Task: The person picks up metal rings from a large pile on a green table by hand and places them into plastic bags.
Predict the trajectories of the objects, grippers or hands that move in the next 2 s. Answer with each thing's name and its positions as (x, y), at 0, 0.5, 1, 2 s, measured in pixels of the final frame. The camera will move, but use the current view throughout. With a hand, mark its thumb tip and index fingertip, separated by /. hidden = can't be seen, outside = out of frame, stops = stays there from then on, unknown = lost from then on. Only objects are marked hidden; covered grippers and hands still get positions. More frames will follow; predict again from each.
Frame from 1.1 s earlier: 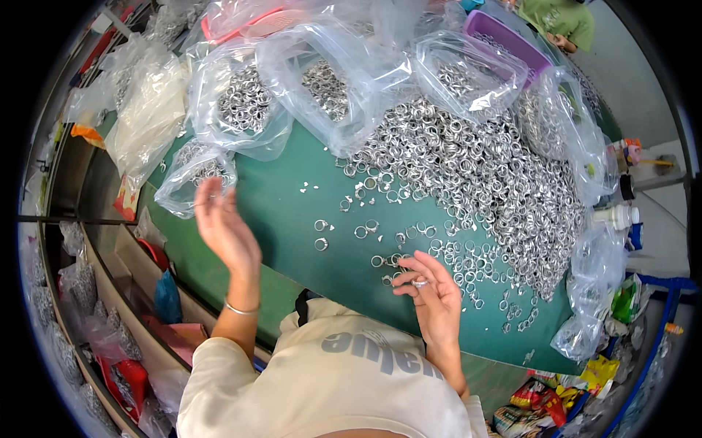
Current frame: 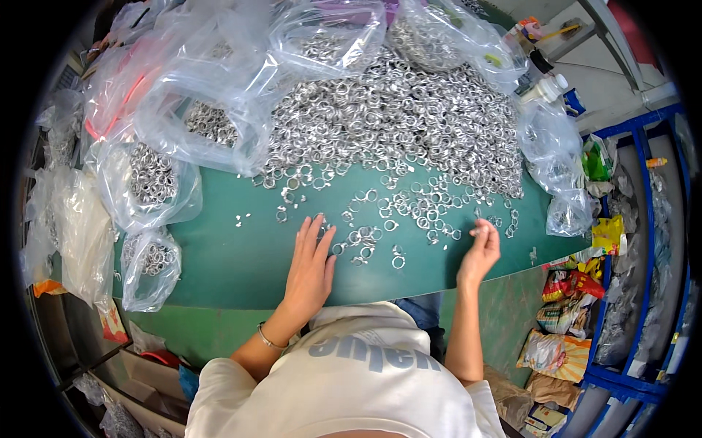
small bunch of silver rings: (479, 223) (455, 202) (449, 193) (435, 174)
loose cluster of silver rings: (422, 207) (410, 203) (400, 239) (400, 239)
left hand: (331, 260)/(334, 230) (388, 220)/(385, 187) (400, 200)/(404, 176) (396, 210)/(402, 194)
right hand: (482, 225)/(475, 220) (461, 199)/(455, 196) (423, 198)/(421, 196) (439, 174)/(432, 173)

